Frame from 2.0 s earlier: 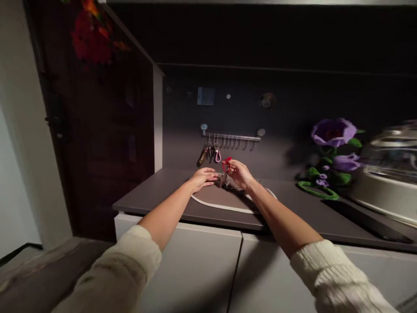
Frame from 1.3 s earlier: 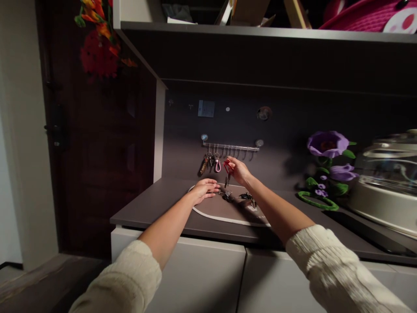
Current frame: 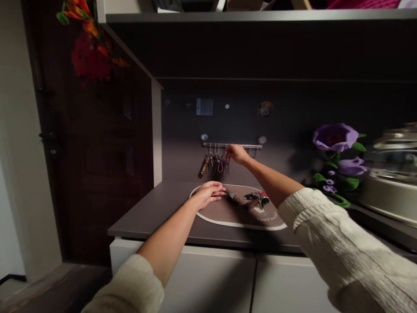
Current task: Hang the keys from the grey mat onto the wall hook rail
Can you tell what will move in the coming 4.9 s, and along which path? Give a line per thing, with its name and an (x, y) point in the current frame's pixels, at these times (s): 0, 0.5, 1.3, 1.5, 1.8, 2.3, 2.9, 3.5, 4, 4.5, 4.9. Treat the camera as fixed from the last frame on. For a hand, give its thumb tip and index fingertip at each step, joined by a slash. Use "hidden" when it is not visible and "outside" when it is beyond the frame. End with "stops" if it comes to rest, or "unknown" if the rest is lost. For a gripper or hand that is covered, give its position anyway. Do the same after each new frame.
left hand: (223, 187)/(222, 185) (223, 186)/(222, 185) (222, 186)/(220, 185) (221, 186)/(220, 185) (222, 186)/(221, 185) (222, 186)/(220, 185) (221, 188)/(219, 186) (218, 191)/(217, 189) (221, 192)/(219, 195) (218, 187)/(219, 190) (220, 182)/(220, 183)
right hand: (230, 154)/(225, 152) (229, 150)/(224, 149) (228, 151)/(225, 153) (228, 152)/(224, 152) (230, 151)/(226, 150) (229, 156)/(227, 154) (226, 169)/(226, 167) (231, 187)/(229, 185) (231, 191)/(228, 189) stops

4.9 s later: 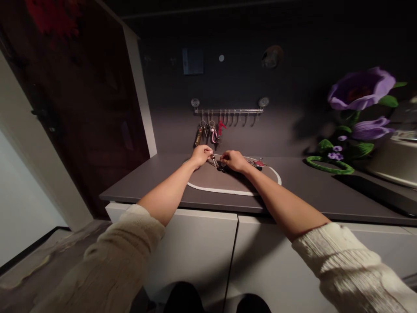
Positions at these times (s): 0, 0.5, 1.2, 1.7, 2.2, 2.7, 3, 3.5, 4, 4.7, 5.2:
bright silver keys on a ring: (214, 160) (216, 156) (218, 155) (221, 151) (229, 137) (224, 123) (223, 123) (224, 127) stops
left hand: (214, 152)/(214, 153) (216, 148)/(216, 148) (221, 148)/(219, 149) (218, 149)/(218, 151) (218, 156)/(218, 161) (217, 157)/(218, 162) (218, 157)/(218, 163) (217, 157)/(217, 163) (217, 157)/(217, 163) (218, 157)/(218, 162) (221, 162)/(221, 162)
right hand: (222, 161)/(220, 161) (219, 151)/(219, 153) (221, 151)/(220, 153) (223, 148)/(225, 150) (231, 134)/(233, 136) (228, 122)/(228, 121) (226, 122)/(227, 120) (227, 126)/(227, 124) (226, 127)/(227, 126) (226, 134)/(228, 131) (230, 147)/(230, 145)

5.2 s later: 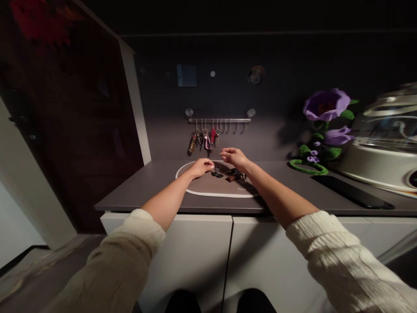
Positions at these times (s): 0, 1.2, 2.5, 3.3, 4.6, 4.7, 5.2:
small black-headed keys: (216, 174) (215, 170) (217, 168) (223, 159) (222, 132) (221, 133) (221, 135)
right hand: (222, 153)/(222, 151) (221, 167)/(218, 167) (219, 162)/(217, 165) (226, 154)/(225, 156) (224, 127)/(222, 129) (223, 127)/(222, 129) (224, 131)/(222, 133)

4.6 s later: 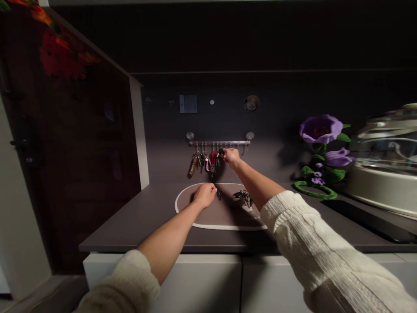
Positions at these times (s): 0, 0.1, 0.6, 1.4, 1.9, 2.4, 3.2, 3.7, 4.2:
left hand: (216, 189)/(216, 192) (216, 189)/(216, 192) (215, 189)/(216, 192) (214, 189)/(215, 192) (214, 191)/(215, 191) (214, 192)/(215, 191) (214, 188)/(216, 187) (215, 185)/(216, 186) (215, 182)/(215, 183)
right hand: (223, 149)/(222, 151) (223, 150)/(222, 152) (224, 153)/(222, 155) (225, 161)/(225, 160) (224, 180)/(223, 180) (223, 194)/(223, 193) (221, 187)/(219, 188) (219, 183)/(219, 186) (219, 183)/(220, 181)

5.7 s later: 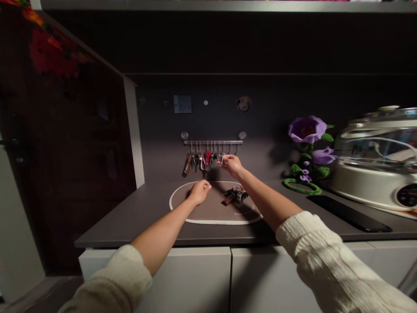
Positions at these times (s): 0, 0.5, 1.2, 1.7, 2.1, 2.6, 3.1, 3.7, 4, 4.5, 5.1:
large key bunch with brown fob: (231, 196) (231, 196) (231, 196) (231, 196) (231, 196) (231, 196) (231, 196) (233, 194) (230, 192) (224, 188) (223, 187)
left hand: (210, 186)/(211, 189) (210, 187)/(212, 190) (210, 187)/(211, 189) (209, 187)/(211, 189) (209, 189)/(209, 187) (213, 189)/(212, 185) (236, 197)/(230, 198) (229, 194)/(225, 196) (226, 186)/(223, 191) (219, 177)/(219, 179) (214, 172)/(220, 174)
right hand: (222, 158)/(223, 158) (220, 151)/(219, 149) (220, 155)/(219, 153) (219, 157)/(219, 156) (222, 163)/(223, 162) (231, 171)/(231, 170) (237, 180)/(234, 180) (237, 182)/(234, 184) (236, 183)/(234, 185) (234, 183)/(231, 186) (230, 187)/(226, 185)

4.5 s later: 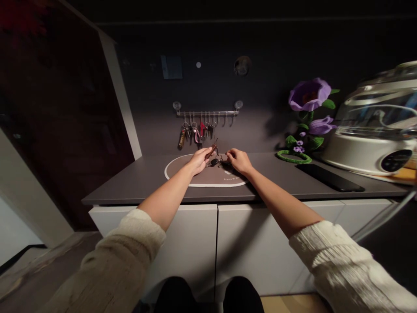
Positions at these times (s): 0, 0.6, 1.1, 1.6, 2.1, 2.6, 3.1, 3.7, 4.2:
left hand: (213, 147)/(213, 150) (207, 142)/(213, 144) (207, 143)/(216, 143) (207, 144)/(213, 146) (211, 150)/(212, 150) (214, 152)/(213, 154) (216, 153)/(216, 151) (222, 156)/(221, 154) (218, 149)/(217, 150)
right hand: (227, 154)/(225, 156) (223, 156)/(220, 155) (222, 158)/(219, 155) (224, 154)/(221, 154) (225, 152)/(219, 150) (226, 150)/(224, 150) (225, 149)/(222, 146) (223, 151)/(220, 146) (220, 150)/(220, 152)

